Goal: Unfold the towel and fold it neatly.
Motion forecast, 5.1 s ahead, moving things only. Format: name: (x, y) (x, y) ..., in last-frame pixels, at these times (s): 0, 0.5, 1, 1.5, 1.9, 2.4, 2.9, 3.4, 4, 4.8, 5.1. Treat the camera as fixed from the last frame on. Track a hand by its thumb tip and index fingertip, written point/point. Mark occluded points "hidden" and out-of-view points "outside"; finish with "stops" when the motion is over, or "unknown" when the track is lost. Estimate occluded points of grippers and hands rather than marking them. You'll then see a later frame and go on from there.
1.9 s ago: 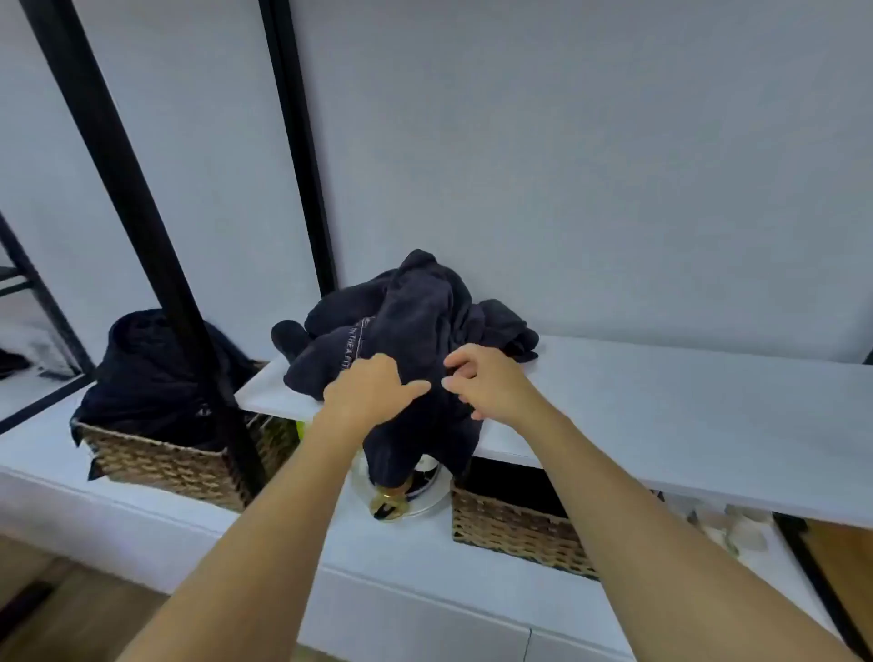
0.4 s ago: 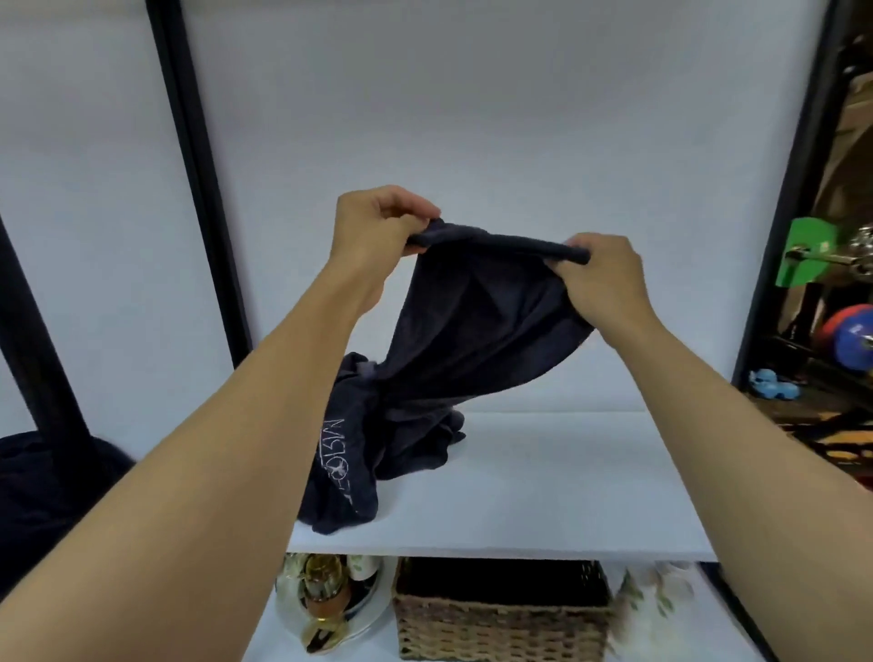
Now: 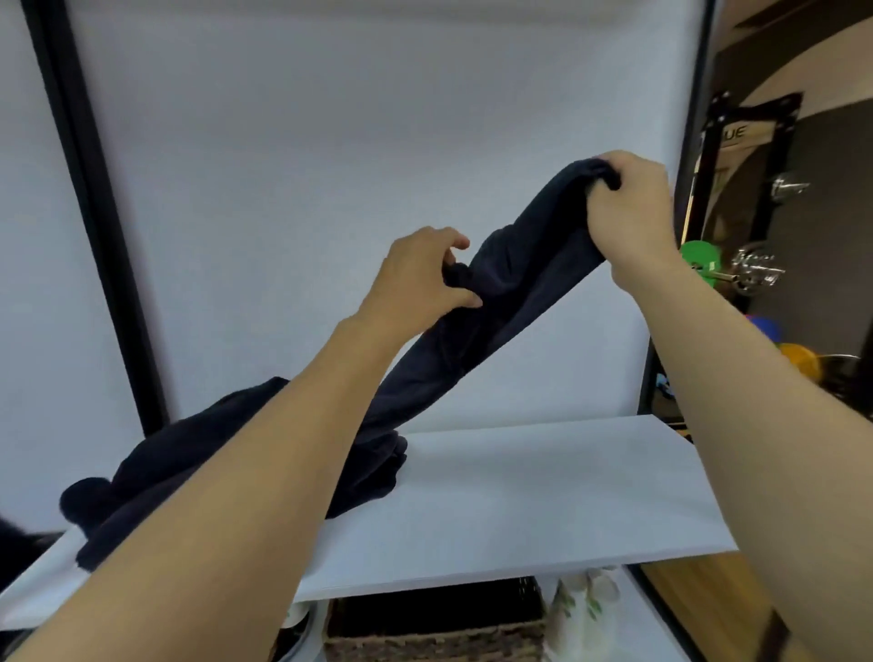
dark navy towel with logo: (491, 293) (491, 377) (556, 254) (538, 356) (519, 436) (536, 290) (518, 410) (510, 498) (511, 527) (507, 504) (501, 500)
left hand: (479, 297)/(468, 256) (406, 286)/(429, 280) (458, 119)/(474, 102) (429, 241)/(436, 244) (432, 354)/(439, 359) (416, 129)/(430, 130) (376, 234)/(392, 244) (439, 382)/(427, 388) (473, 600)/(461, 536) (397, 482)/(415, 482) (385, 462)/(401, 458)
right hand: (607, 185)/(573, 173) (641, 314)/(642, 321) (714, 152)/(710, 116) (665, 250)/(650, 250) (614, 361)/(604, 363) (675, 138)/(661, 127) (720, 264)/(705, 268) (635, 405)/(627, 407) (583, 555)/(595, 557) (599, 498)/(632, 467) (612, 529)/(611, 510)

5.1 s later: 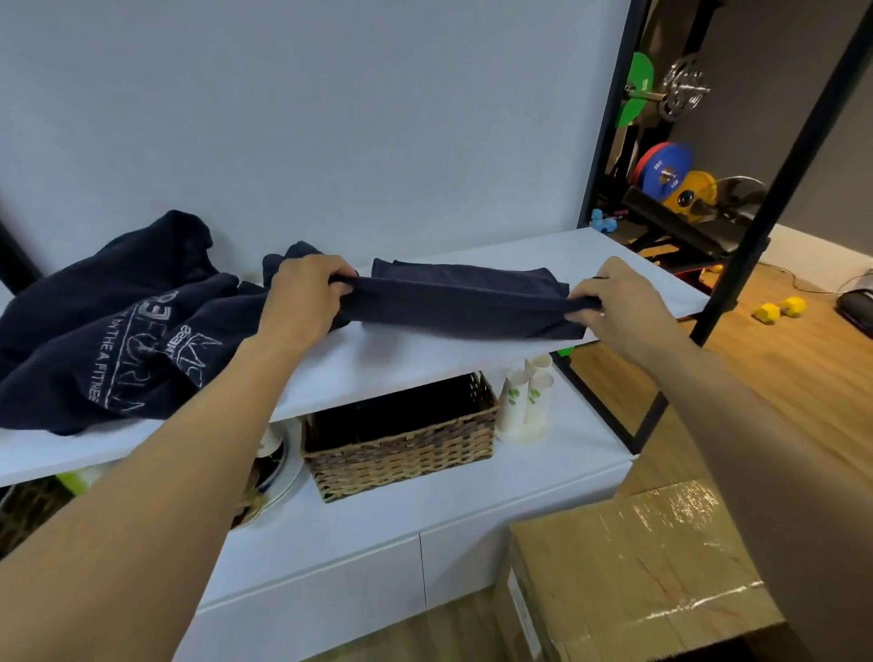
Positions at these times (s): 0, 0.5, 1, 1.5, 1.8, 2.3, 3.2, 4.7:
dark navy towel with logo: (464, 300) (471, 170) (485, 252) (477, 326) (465, 340) (467, 340) (458, 246) (452, 293)
left hand: (336, 278)/(353, 274) (348, 71)/(367, 64) (363, 229)/(380, 227) (413, 345)/(407, 349) (395, 279)/(381, 272) (386, 260)/(375, 253) (382, 155)/(375, 149) (427, 278)/(412, 263)
right hand: (569, 309)/(567, 294) (584, 81)/(583, 91) (596, 235)/(595, 235) (565, 326)/(564, 328) (531, 260)/(530, 256) (535, 236)/(536, 237) (536, 136)/(536, 128) (477, 267)/(478, 259)

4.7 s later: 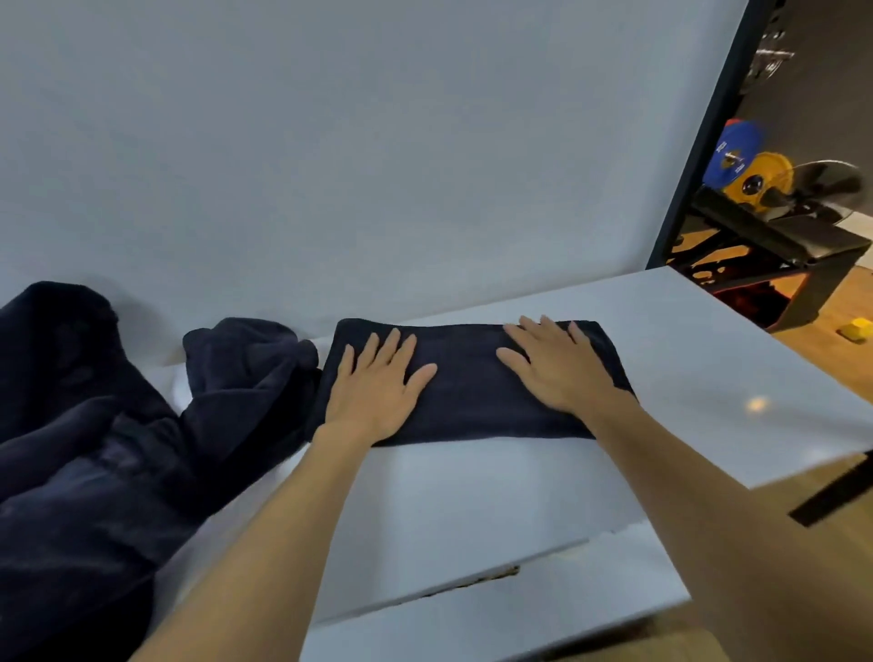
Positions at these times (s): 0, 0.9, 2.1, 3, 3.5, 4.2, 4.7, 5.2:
dark navy towel with logo: (467, 382) (448, 457) (399, 467) (407, 444) (402, 426) (404, 435) (409, 426) (406, 423)
left hand: (428, 367)/(410, 334) (396, 450)/(337, 398) (356, 602)/(367, 563) (370, 493)/(362, 488) (382, 508)/(381, 485) (387, 494)/(373, 483) (392, 485)/(378, 440) (387, 422)/(380, 427)
right hand: (504, 347)/(507, 325) (525, 486)/(523, 497) (501, 570)/(478, 522) (448, 565)/(435, 521) (438, 476)/(422, 465) (433, 455)/(432, 457) (438, 434)/(437, 426) (448, 410)/(431, 411)

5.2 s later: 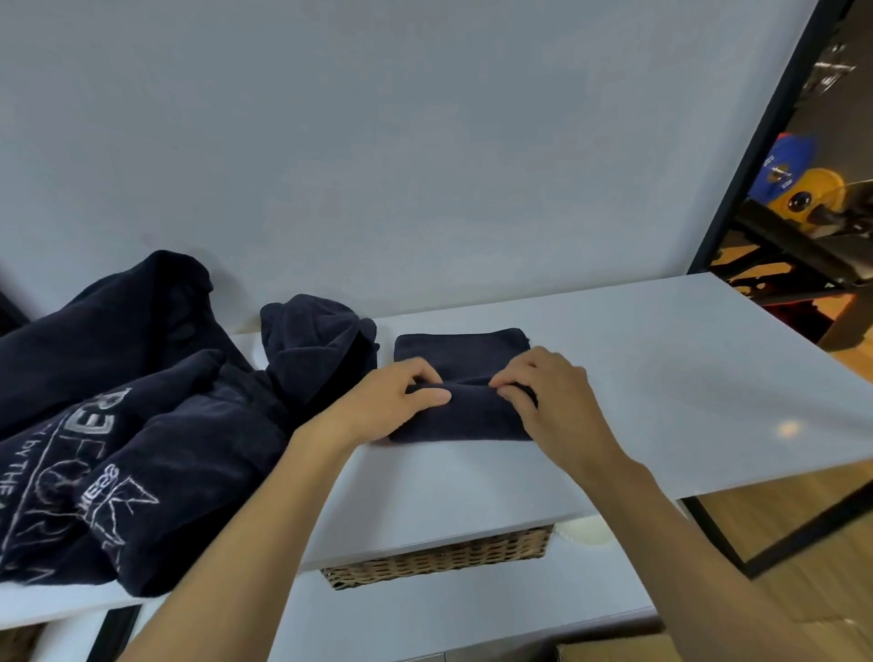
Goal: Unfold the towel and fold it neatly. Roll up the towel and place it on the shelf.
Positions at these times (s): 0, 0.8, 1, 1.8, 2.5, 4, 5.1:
dark navy towel with logo: (464, 393) (456, 379) (459, 396) (456, 351) (615, 291) (690, 299) (690, 299)
dark navy towel with logo: (316, 352) (316, 352) (316, 352) (316, 352) (316, 352) (316, 352) (433, 247)
left hand: (447, 390)/(440, 395) (444, 373)/(415, 394) (444, 388)/(410, 416) (429, 389)/(434, 341) (614, 304)/(604, 280) (478, 325)/(480, 305) (313, 16)/(309, 22)
right hand: (503, 383)/(486, 384) (477, 391)/(478, 362) (486, 407)/(481, 384) (464, 366)/(472, 341) (614, 315)/(624, 314) (485, 290)/(485, 260) (428, 62)/(468, 75)

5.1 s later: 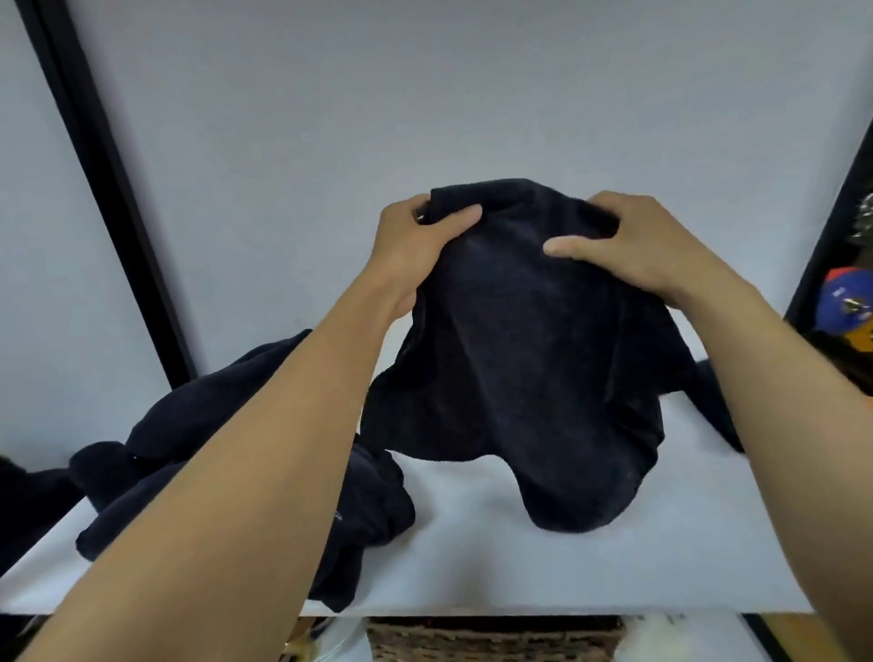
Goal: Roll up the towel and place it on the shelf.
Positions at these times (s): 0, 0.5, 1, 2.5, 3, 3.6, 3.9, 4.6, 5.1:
dark navy towel with logo: (532, 348) (519, 412) (518, 416) (564, 410) (533, 436) (578, 201) (595, 157) (577, 232) (570, 151)
left hand: (481, 211)/(473, 210) (547, 222)/(536, 234) (428, 242)/(422, 250) (516, 236)/(526, 245) (422, 353)/(420, 357) (390, 6)/outside outside outside outside
right hand: (547, 237)/(568, 241) (495, 325)/(530, 331) (526, 330)/(518, 332) (597, 329)/(590, 344) (651, 354)/(637, 360) outside outside outside outside

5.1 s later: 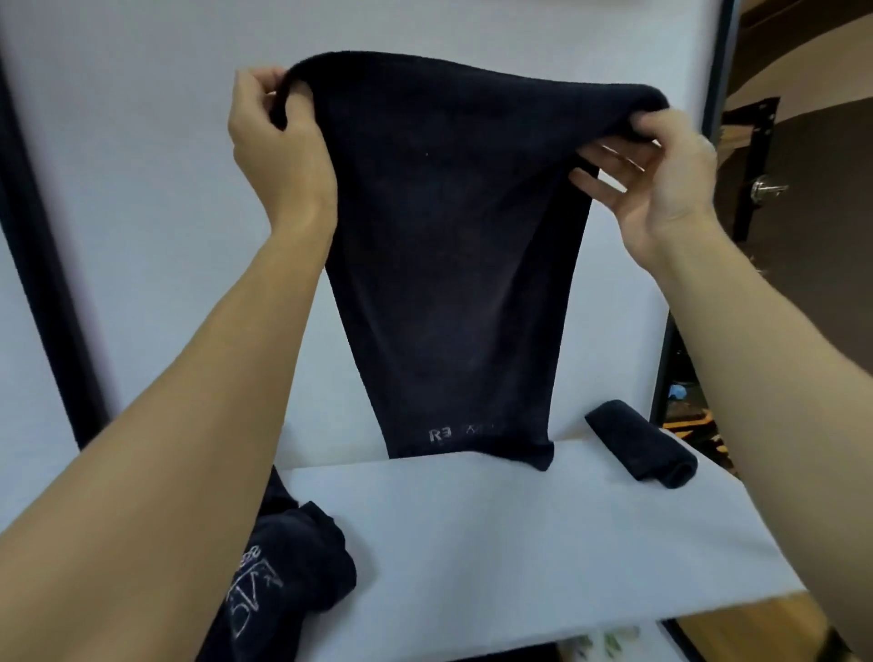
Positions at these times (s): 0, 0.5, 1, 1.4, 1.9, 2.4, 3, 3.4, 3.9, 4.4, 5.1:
dark navy towel with logo: (457, 252) (483, 501) (484, 516) (468, 509) (464, 515) (465, 373) (469, 327) (476, 517) (463, 511) (450, 513) (451, 547)
left hand: (294, 93)/(298, 90) (368, 426)/(365, 424) (438, 467)/(417, 435) (380, 525)/(363, 530) (392, 597)/(385, 563) (356, 311)/(367, 313) (369, 248)/(380, 244) (361, 486)/(365, 489) (357, 468)/(360, 466) (416, 487)/(399, 468) (403, 504)/(388, 495)
right hand: (630, 125)/(614, 119) (582, 400)/(594, 405) (539, 465)/(545, 432) (523, 530)/(523, 517) (581, 554)/(557, 544) (578, 314)/(564, 313) (592, 256)/(576, 248) (619, 483)/(610, 487) (563, 444)/(549, 440) (478, 472)/(475, 458) (508, 544)/(539, 563)

